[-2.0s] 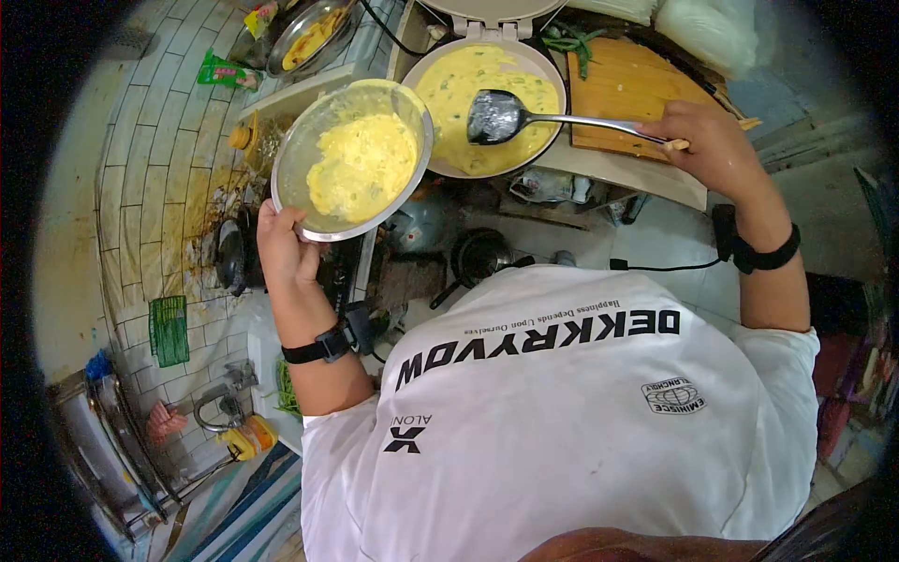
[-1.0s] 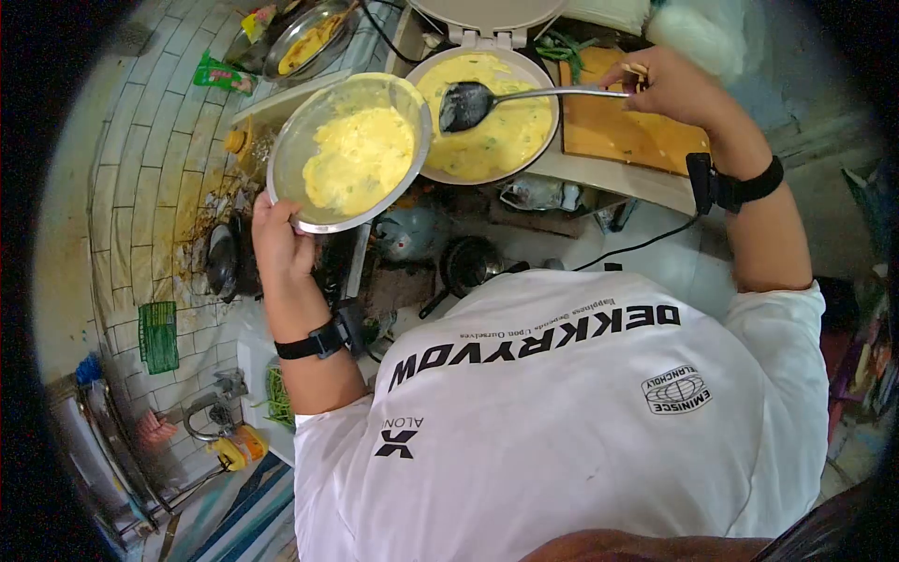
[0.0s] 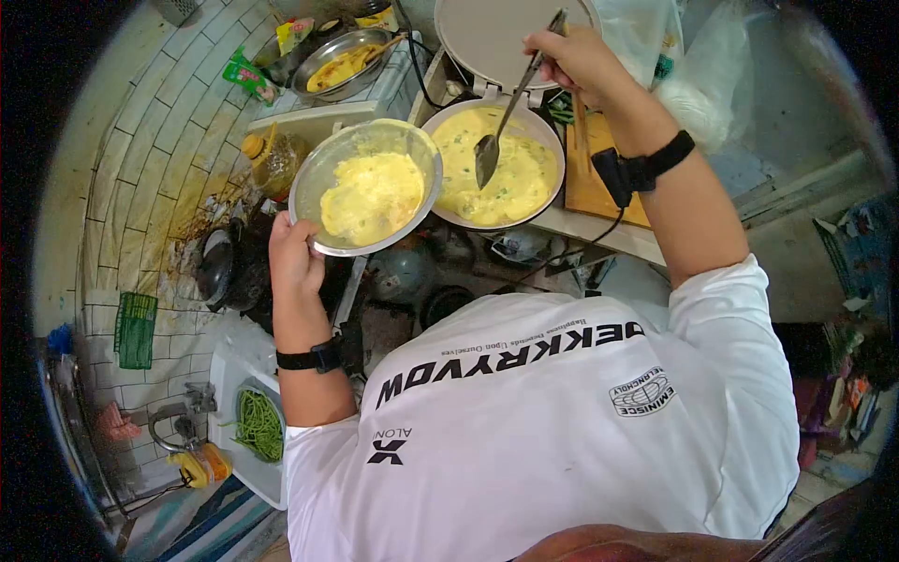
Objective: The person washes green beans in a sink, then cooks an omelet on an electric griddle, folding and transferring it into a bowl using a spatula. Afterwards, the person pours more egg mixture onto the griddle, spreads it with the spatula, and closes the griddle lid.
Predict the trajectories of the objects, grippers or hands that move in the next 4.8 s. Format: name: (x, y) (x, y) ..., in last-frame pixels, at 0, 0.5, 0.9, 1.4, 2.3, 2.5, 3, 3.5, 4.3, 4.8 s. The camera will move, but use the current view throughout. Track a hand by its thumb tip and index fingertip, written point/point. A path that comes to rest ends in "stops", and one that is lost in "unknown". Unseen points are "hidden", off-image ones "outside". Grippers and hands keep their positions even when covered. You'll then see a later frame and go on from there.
steel bowl of egg batter: (367, 187) (371, 187) (375, 181) (374, 183) (374, 185) (371, 186) (357, 195) (389, 164) (324, 230) (312, 257)
metal spatula: (517, 96) (542, 80) (588, 74) (570, 78) (611, 107) (588, 97) (557, 97) (524, 108) (492, 87) (423, 90)
wooden chopsticks: (580, 119) (609, 99) (650, 93) (625, 109) (667, 135) (651, 130) (645, 111) (614, 116) (542, 64) hidden
left hand: (315, 219)/(306, 204) (319, 219)/(310, 207) (322, 215)/(314, 203) (322, 215)/(314, 205) (319, 212)/(310, 203) (317, 216)/(309, 208) (305, 229)/(296, 220) (333, 193)/(331, 173) (283, 269)/(274, 254) (277, 298)/(267, 285)
right hand: (527, 40)/(524, 44) (570, 27)/(567, 37) (622, 24)/(625, 39) (611, 33)/(604, 39) (664, 66)/(654, 67) (643, 58)/(639, 66) (594, 51)/(592, 55) (552, 45)/(564, 50) (463, 29)/(480, 40) (369, 46)/(384, 48)

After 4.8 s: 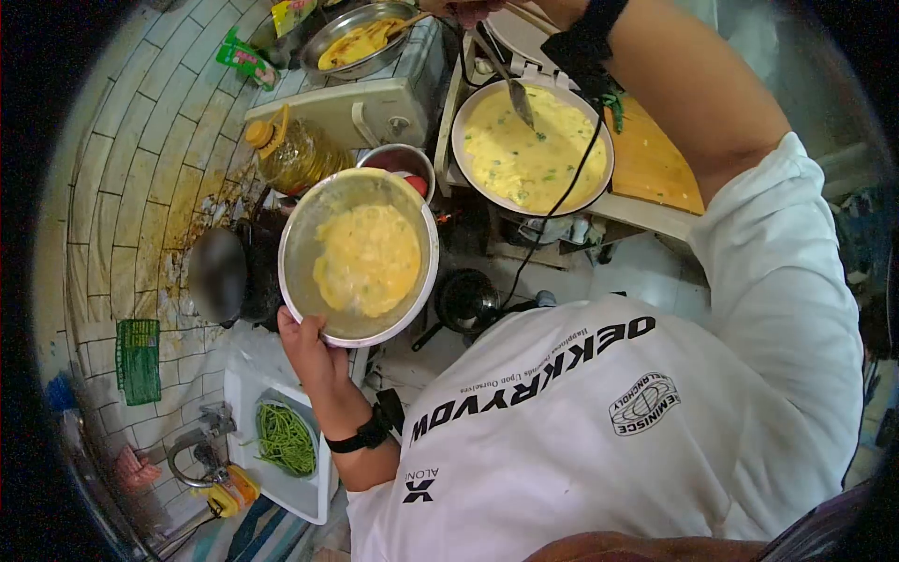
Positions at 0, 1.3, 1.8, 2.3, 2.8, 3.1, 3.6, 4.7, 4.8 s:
steel bowl of egg batter: (358, 257) (359, 262) (379, 261) (399, 223) (461, 159) (489, 143) (514, 135) (576, 112) (574, 114)
metal spatula: (496, 63) (475, 139) (457, 176) (598, 128) (625, 156) (648, 172) (639, 168) (635, 154) (646, 159)
wooden chopsticks: hidden (398, 107) (458, 195) (740, 184) (718, 182) (736, 189) (727, 183) stops
left hand: (320, 310)/(304, 296) (315, 313)/(302, 295) (332, 305)/(317, 293) (336, 270)/(320, 265) (379, 185)/(367, 174) (412, 162)/(396, 153) (438, 148)/(423, 138) (501, 116)/(490, 93) (497, 124)/(487, 101)
right hand: (431, 8)/(450, 12) (447, 147)/(443, 129) (522, 244)/(508, 214) (689, 124)/(657, 104) (700, 155)/(697, 163) (727, 161)/(723, 165) (713, 157)/(709, 162) (717, 146)/(713, 155) (721, 147)/(717, 156)

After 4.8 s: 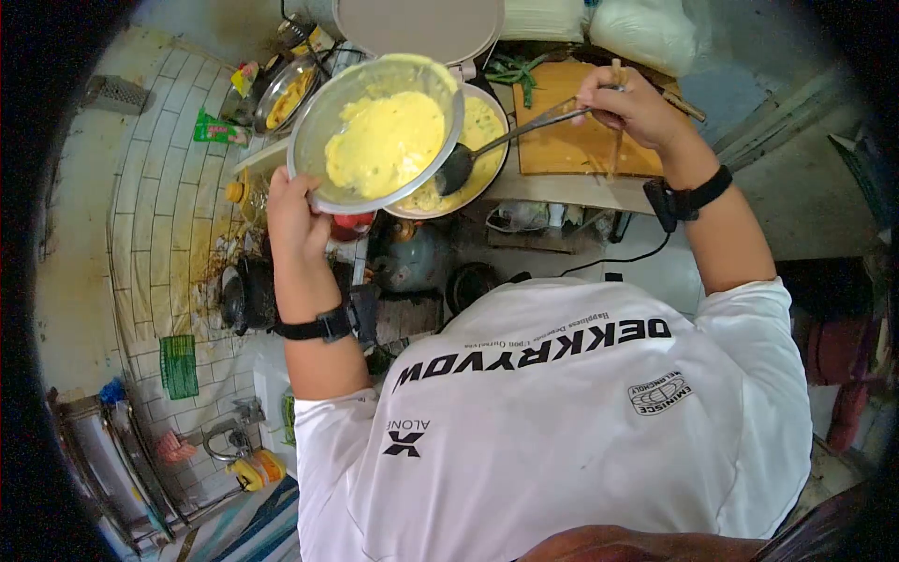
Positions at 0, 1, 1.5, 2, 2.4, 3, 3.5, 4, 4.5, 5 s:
steel bowl of egg batter: (377, 133) (354, 172) (410, 150) (583, 109) (593, 98) (576, 91) stops
metal spatula: (517, 132) (514, 93) (646, 38) (712, 108) (663, 115) (373, 114) stops
wooden chopsticks: (617, 121) (604, 112) (732, 138) (750, 184) (756, 196) (688, 127) (587, 137) (579, 124) stops
white electric griddle lid: (419, 20) (419, 20) (419, 20) (419, 20) (419, 20) (419, 20) (419, 20) (410, 6) (440, 5) (404, 105)
left hand: (316, 172)/(308, 156) (309, 212)/(298, 200) (355, 176)/(345, 164) (533, 116)/(525, 107) (558, 109)/(554, 108) (456, 185)/(453, 179) (326, 275)/(325, 273) (295, 324)/(295, 322) (291, 323)/(290, 322) (292, 291)/(291, 287)
right hand: (585, 87)/(585, 100) (578, 66)/(571, 74) (763, 88)/(745, 84) (738, 163)/(727, 142) (727, 194)/(706, 166) (711, 117)/(701, 116) (593, 133)/(572, 122) outside outside (383, 94)/(394, 81)

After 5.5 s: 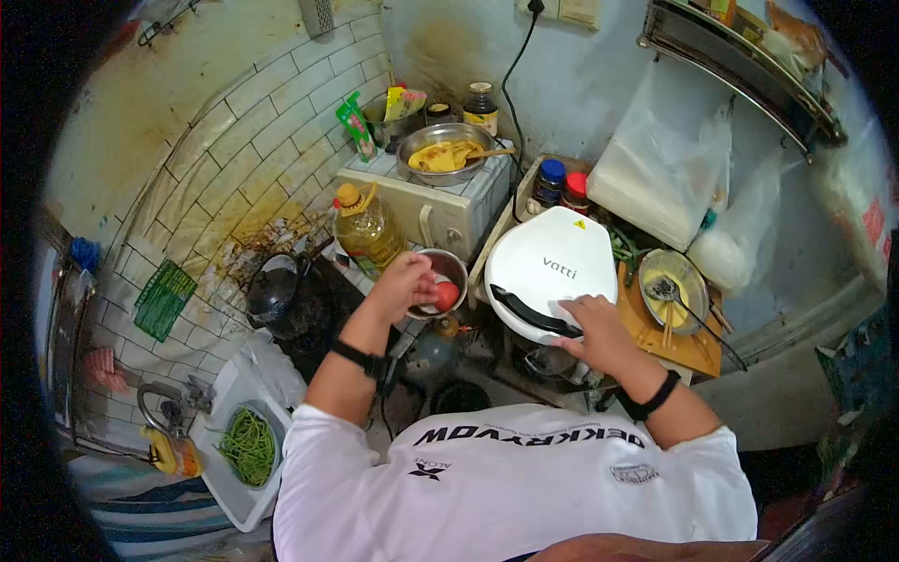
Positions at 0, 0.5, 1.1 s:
steel bowl with cooked omelet: (445, 155) (447, 152) (427, 167)
left hand: (428, 259)/(427, 258) (443, 166)/(443, 170) (407, 184)/(409, 183)
right hand: (565, 335)/(568, 312) (683, 399)/(683, 394) (707, 394)/(707, 392)

